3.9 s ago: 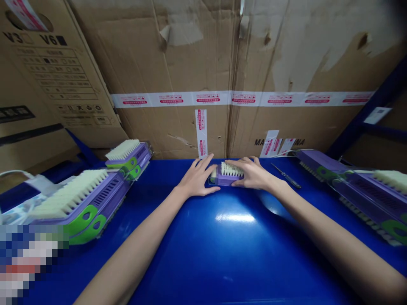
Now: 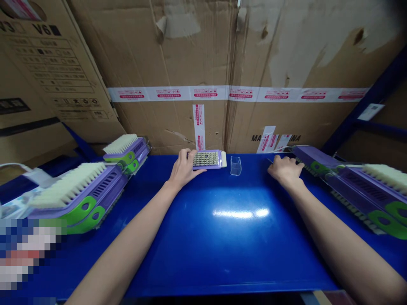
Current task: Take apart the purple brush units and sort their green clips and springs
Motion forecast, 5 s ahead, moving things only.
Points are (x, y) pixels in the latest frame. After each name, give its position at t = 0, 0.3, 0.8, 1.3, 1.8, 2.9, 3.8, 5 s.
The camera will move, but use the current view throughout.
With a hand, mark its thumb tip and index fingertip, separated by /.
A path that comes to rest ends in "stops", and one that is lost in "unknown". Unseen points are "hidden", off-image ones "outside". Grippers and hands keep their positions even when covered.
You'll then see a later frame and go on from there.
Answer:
purple brush body: (206, 160) (207, 160) (209, 162) (211, 163) (217, 161) (210, 164) (202, 163) (208, 162)
small screwdriver: (271, 162) (266, 159) (256, 154) (241, 158) (243, 160) (240, 163) (255, 162) hidden
small white brush head: (224, 159) (225, 159) (227, 163) (229, 162) (230, 161) (229, 158) (228, 154) (239, 158)
left hand: (204, 170)/(197, 150) (203, 169)/(199, 148) (206, 171)/(203, 155) (213, 176)/(207, 156) (226, 161)/(219, 151) (230, 158)/(228, 153) (230, 155)/(227, 152) (208, 169)/(206, 157)
right hand: (273, 164)/(276, 162) (273, 169)/(273, 164) (259, 159)/(254, 152) (246, 162)/(239, 155) (247, 163)/(240, 158) (243, 168)/(237, 154) (257, 166)/(257, 160) (238, 160)/(241, 158)

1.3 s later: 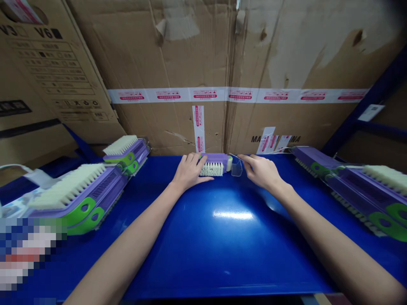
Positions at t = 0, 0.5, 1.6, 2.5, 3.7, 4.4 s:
purple brush body: (211, 164) (216, 162) (209, 165) (201, 164) (208, 163) (209, 163)
small screwdriver: (240, 159) (242, 161) (239, 165) (255, 163) hidden hidden
small white brush head: (229, 164) (229, 162) (229, 159) (228, 155) (238, 159) (237, 167)
left hand: (212, 177)/(206, 157) (225, 162)/(219, 153) (229, 159)/(228, 154) (230, 156)/(226, 153) (208, 170)/(205, 158) (208, 171)/(205, 159)
right hand: (245, 163)/(238, 156) (246, 164)/(239, 159) (242, 169)/(237, 155) (256, 167)/(256, 161) (237, 161)/(240, 159) (233, 166)/(235, 165)

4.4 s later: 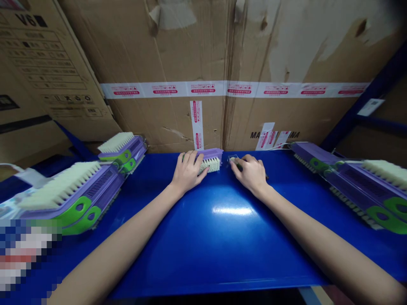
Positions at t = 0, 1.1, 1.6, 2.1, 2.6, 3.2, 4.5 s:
purple brush body: (207, 160) (203, 156) (203, 156) (203, 156) (203, 155) (208, 154) (222, 162)
small white brush head: (236, 164) (233, 160) (272, 149) (280, 153) (282, 151) hidden (288, 154)
green U-shaped clip: hidden (188, 150) (188, 150) (188, 150) (188, 149) (194, 149) (206, 166)
left hand: (207, 168)/(203, 155) (199, 162)/(193, 149) (200, 162)/(193, 149) (200, 163)/(193, 149) (200, 163)/(194, 150) (201, 166)/(199, 149) (209, 173)/(203, 153)
right hand: (232, 162)/(234, 162) (235, 165)/(234, 161) (273, 154)/(272, 151) (281, 156)/(282, 155) (279, 157)/(281, 158) (272, 155)/(275, 153) (230, 168)/(233, 153)

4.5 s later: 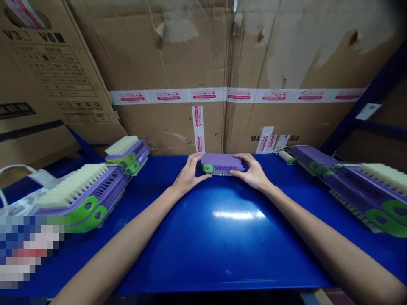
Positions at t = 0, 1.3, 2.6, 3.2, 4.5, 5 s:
purple brush body: (223, 164) (218, 166) (225, 162) (236, 156) (225, 156) (225, 156)
green U-shaped clip: (207, 169) (197, 169) (193, 167) (190, 165) (183, 161) (183, 161)
green plastic insert: hidden hidden hidden (202, 149) (238, 161) (235, 167)
metal spring: hidden hidden (202, 162) (194, 153) (213, 163) (211, 164)
left hand: (209, 175)/(204, 156) (208, 175)/(206, 154) (199, 165)/(198, 163) (194, 160)/(191, 161) (207, 171)/(211, 163) (207, 170)/(207, 163)
right hand: (230, 170)/(233, 156) (233, 173)/(227, 151) (233, 170)/(240, 147) (238, 163)/(249, 147) (237, 155)/(233, 155) (232, 164)/(228, 158)

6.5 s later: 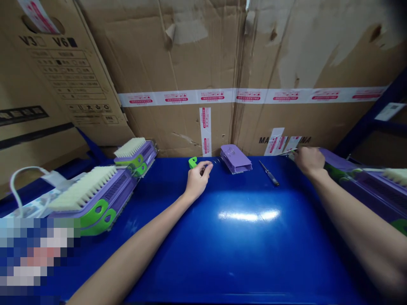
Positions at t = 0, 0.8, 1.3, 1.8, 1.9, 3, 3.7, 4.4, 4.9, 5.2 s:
green U-shaped clip: (193, 162) (193, 162) (193, 162) (193, 162) (193, 162) (210, 164) (240, 158) (279, 156) stops
metal spring: (214, 162) (209, 163) (231, 181) (282, 157) hidden hidden (296, 168) stops
left hand: (212, 165)/(213, 165) (213, 166)/(210, 164) (231, 188)/(234, 178) (228, 185)/(231, 172) (227, 183)/(230, 171) (214, 172)/(208, 165) (232, 187)/(233, 171) (228, 184)/(229, 170) (226, 182)/(227, 170) (217, 178)/(215, 169)
right hand: (295, 154)/(297, 154) (285, 152)/(289, 149) (231, 169)/(240, 146) (278, 157)/(280, 150) (281, 161)/(285, 155) (257, 159)/(258, 154) (240, 169)/(236, 158) (280, 161)/(284, 156) (276, 156)/(280, 152) (255, 163)/(254, 155)

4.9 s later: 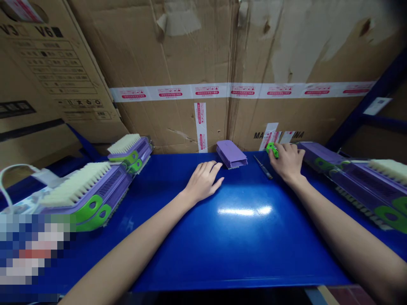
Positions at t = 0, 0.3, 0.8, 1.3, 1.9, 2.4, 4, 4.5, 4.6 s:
purple brush body: (231, 154) (231, 154) (225, 157) (226, 159) (226, 159) (226, 159) (213, 156) stops
left hand: (221, 177)/(221, 165) (213, 173)/(210, 165) (217, 173)/(211, 157) (218, 175)/(217, 159) (217, 175)/(215, 161) (218, 175)/(213, 162) (210, 168)/(202, 155) stops
right hand: (270, 150)/(274, 146) (249, 157)/(249, 150) (247, 157)/(244, 149) (273, 149)/(272, 143) (264, 153)/(263, 147) (253, 158)/(250, 151) (279, 147)/(281, 141) unknown

